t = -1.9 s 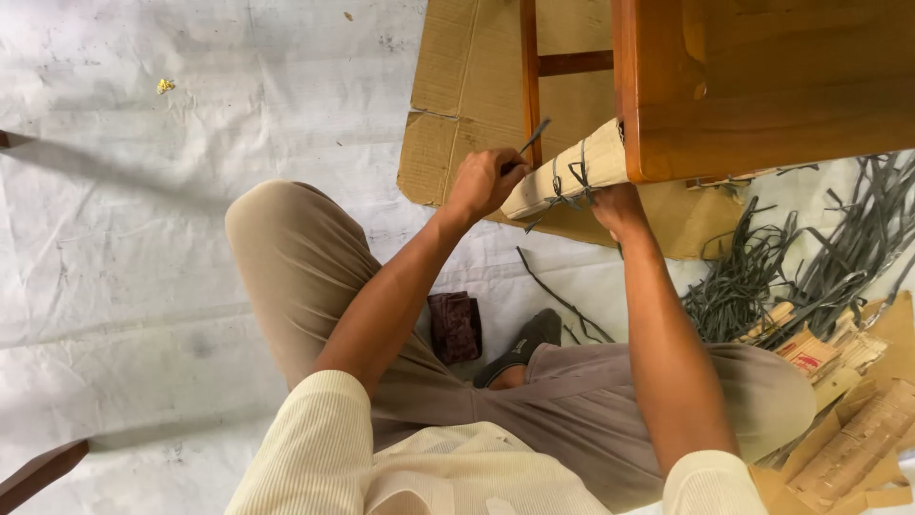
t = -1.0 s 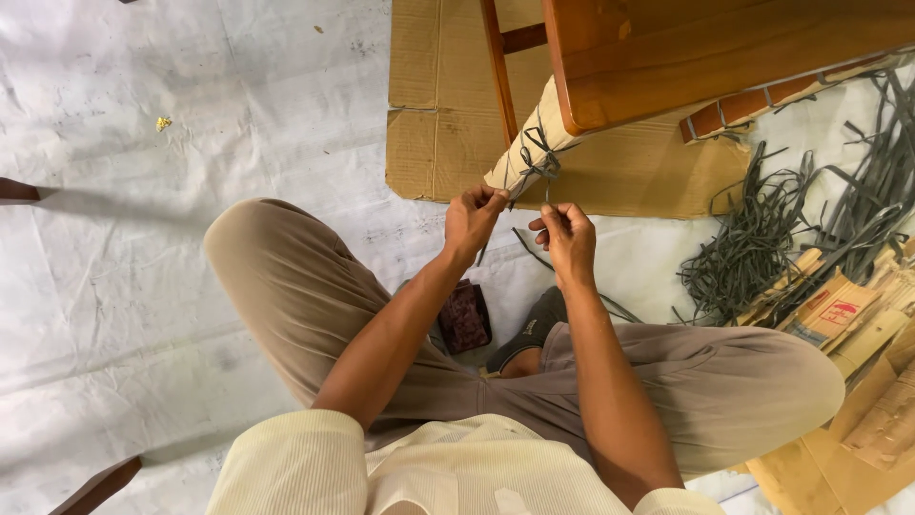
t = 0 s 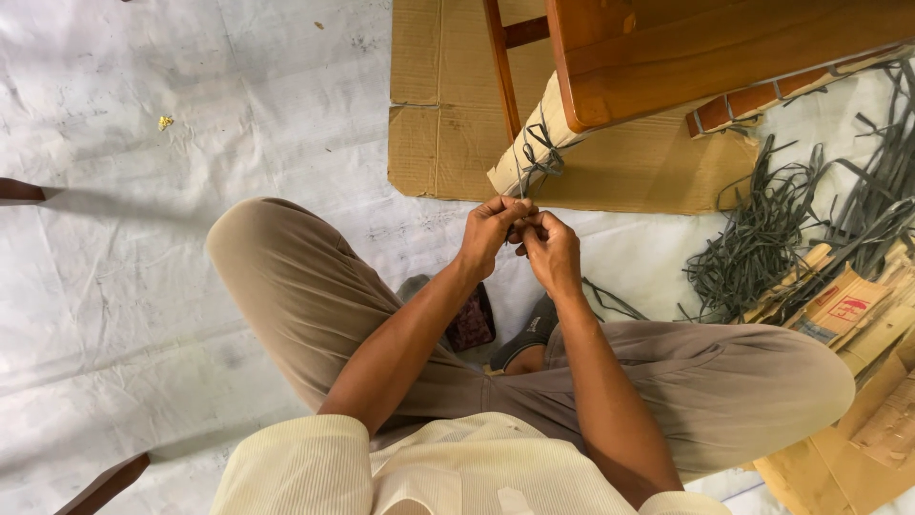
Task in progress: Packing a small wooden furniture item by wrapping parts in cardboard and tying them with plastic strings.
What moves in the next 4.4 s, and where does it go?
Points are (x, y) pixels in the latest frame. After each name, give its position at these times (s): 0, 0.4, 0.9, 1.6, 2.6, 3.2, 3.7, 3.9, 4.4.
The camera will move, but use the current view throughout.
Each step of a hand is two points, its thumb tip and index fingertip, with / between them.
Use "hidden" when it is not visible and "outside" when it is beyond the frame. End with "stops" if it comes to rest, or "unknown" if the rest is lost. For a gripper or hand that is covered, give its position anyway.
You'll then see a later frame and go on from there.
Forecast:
dark plastic string: (522, 197) (523, 205) (523, 206) (509, 209) (512, 204) (506, 204) (508, 201) (510, 187) (512, 180)
left hand: (524, 202)/(521, 213) (528, 210)/(526, 214) (518, 215)/(520, 215) (510, 228)/(504, 223) (505, 197)/(508, 208) (498, 214)/(503, 199) (490, 197)/(486, 197) (487, 181)/(482, 193) (483, 168)/(481, 178)
right hand: (522, 222)/(517, 227) (538, 208)/(542, 208) (526, 206)/(532, 205) (523, 219)/(515, 206) (520, 212)/(523, 205) (512, 218)/(509, 206) (526, 208)/(532, 202) (538, 202)/(547, 202) (550, 204)/(560, 205)

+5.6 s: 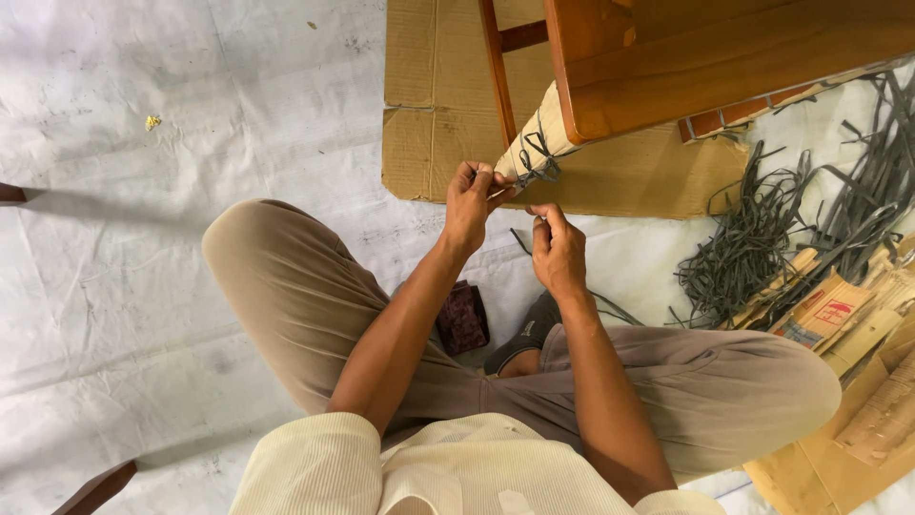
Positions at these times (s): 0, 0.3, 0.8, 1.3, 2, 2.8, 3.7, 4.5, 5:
left hand: (486, 167)/(490, 172) (483, 165)/(486, 170) (488, 180)/(490, 183) (522, 208)/(520, 210) (520, 214)/(516, 214) (486, 181)/(497, 191) (511, 191)/(512, 198) (511, 206)/(508, 193) (509, 200)/(505, 195)
right hand: (538, 220)/(534, 210) (544, 215)/(537, 213) (529, 225)/(523, 220) (509, 229)/(504, 239) (528, 201)/(530, 197) (516, 205)/(516, 196) (523, 201)/(531, 198) (522, 209)/(520, 197) (523, 207)/(529, 206)

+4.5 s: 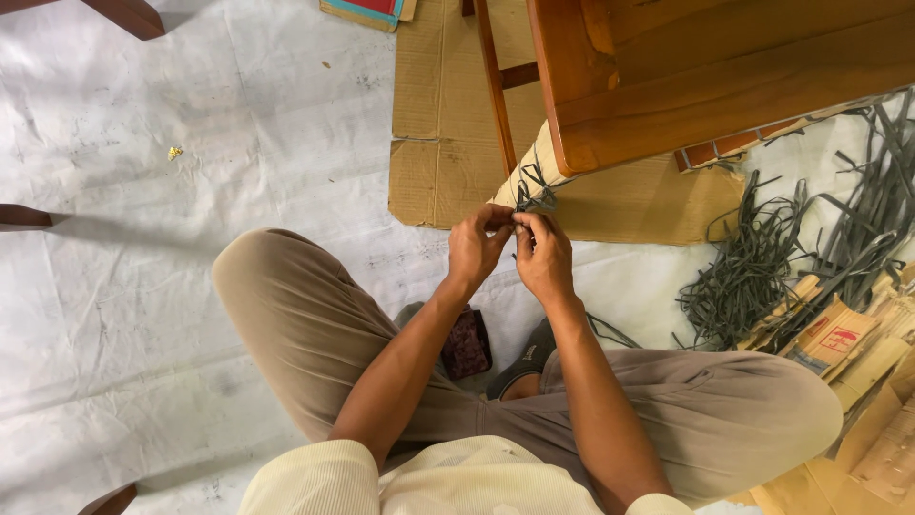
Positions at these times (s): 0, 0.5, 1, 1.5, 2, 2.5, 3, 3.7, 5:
dark plastic string: (516, 209) (516, 217) (524, 214) (521, 211) (525, 225) stops
dark plastic string: hidden hidden hidden hidden hidden hidden hidden (691, 245) (517, 292)
left hand: (510, 225)/(507, 213) (508, 220)/(505, 215) (510, 220)/(505, 215) (506, 222)/(502, 217) (515, 243)/(509, 242) (541, 286)/(536, 285) (549, 295)/(545, 292) (542, 290)/(539, 287) (511, 258)/(512, 265)
right hand: (521, 229)/(519, 217) (522, 226)/(527, 225) (541, 218)/(537, 222) (556, 214)/(552, 220) (583, 218)/(572, 201) (602, 260)/(596, 257) (677, 266)/(684, 265) (665, 271)/(671, 259) (515, 278)/(508, 278)

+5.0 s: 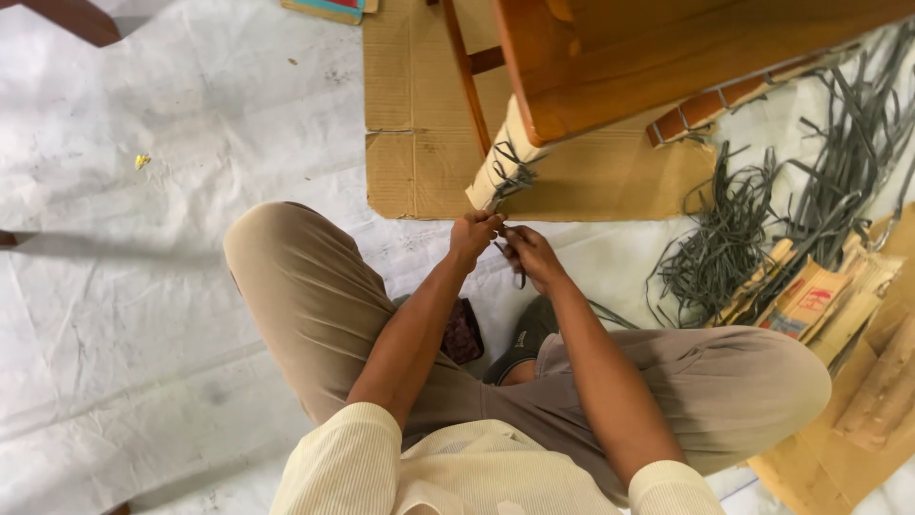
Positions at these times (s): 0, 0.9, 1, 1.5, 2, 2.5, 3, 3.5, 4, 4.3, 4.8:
dark plastic string: (509, 249) (540, 223) (545, 224) (513, 192) (508, 190) (505, 213) (511, 212) (512, 209) (510, 213) (507, 216) (511, 207)
left hand: (503, 216)/(503, 223) (502, 157)/(510, 154) (502, 158)/(502, 146) (490, 164)/(489, 166) (496, 185)/(492, 185) (504, 211)/(498, 219) (521, 230)/(516, 230) (510, 220)/(508, 210) (502, 228)/(505, 227) (494, 219)/(494, 217) (503, 201)/(506, 209)
right hand: (507, 234)/(500, 235) (569, 169)/(572, 162) (572, 165)/(575, 158) (564, 174)/(570, 153) (542, 192)/(542, 195) (517, 214)/(517, 221) (510, 211)/(509, 217) (516, 214)/(513, 219) (519, 218)/(519, 210) stops

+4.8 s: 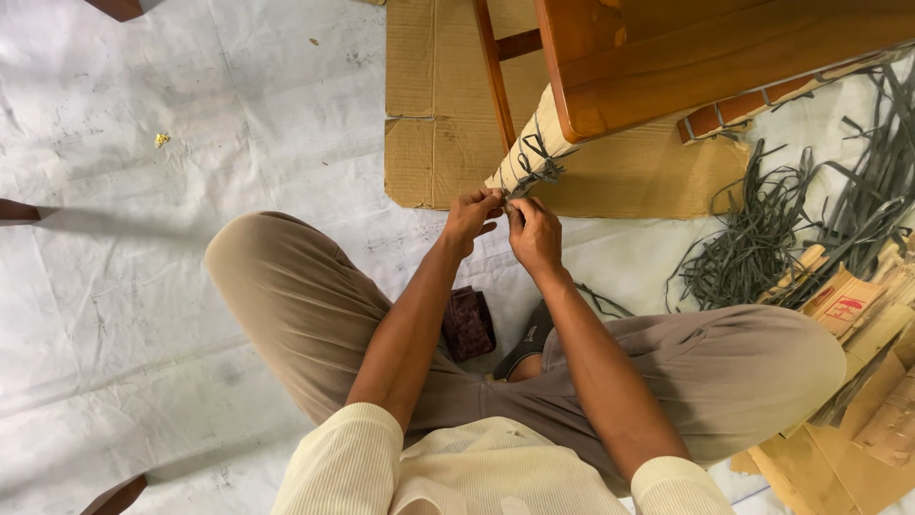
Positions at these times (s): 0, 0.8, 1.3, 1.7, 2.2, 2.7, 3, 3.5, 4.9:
left hand: (497, 192)/(500, 199) (498, 207)/(507, 198) (498, 206)/(492, 205) (490, 194)/(481, 198) (491, 193)/(482, 198) (481, 190)/(474, 196) (484, 197)/(486, 191) (492, 213)/(486, 208) (497, 191)/(496, 201)
right hand: (510, 207)/(511, 205) (510, 206)/(510, 206) (513, 212)/(516, 205) (527, 205)/(529, 202) (513, 223)/(509, 214) (521, 217)/(517, 207) (517, 220)/(512, 208) (499, 211)/(493, 197) (505, 202)/(508, 202)

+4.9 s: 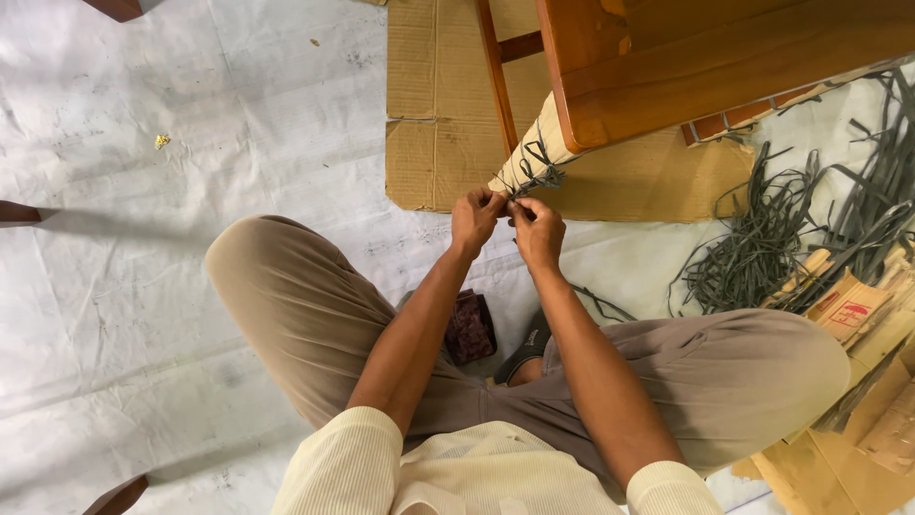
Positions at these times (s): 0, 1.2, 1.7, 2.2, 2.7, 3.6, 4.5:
left hand: (503, 190)/(501, 201) (502, 208)/(500, 203) (505, 204)/(501, 199) (502, 203)/(497, 199) (505, 205)/(498, 204) (534, 256)/(532, 254) (548, 250)/(543, 247)
right hand: (511, 201)/(513, 201) (507, 214)/(507, 207) (520, 207)/(518, 212) (523, 201)/(520, 204) (533, 193)/(524, 196) (600, 213)/(591, 213) (596, 240)/(600, 233)

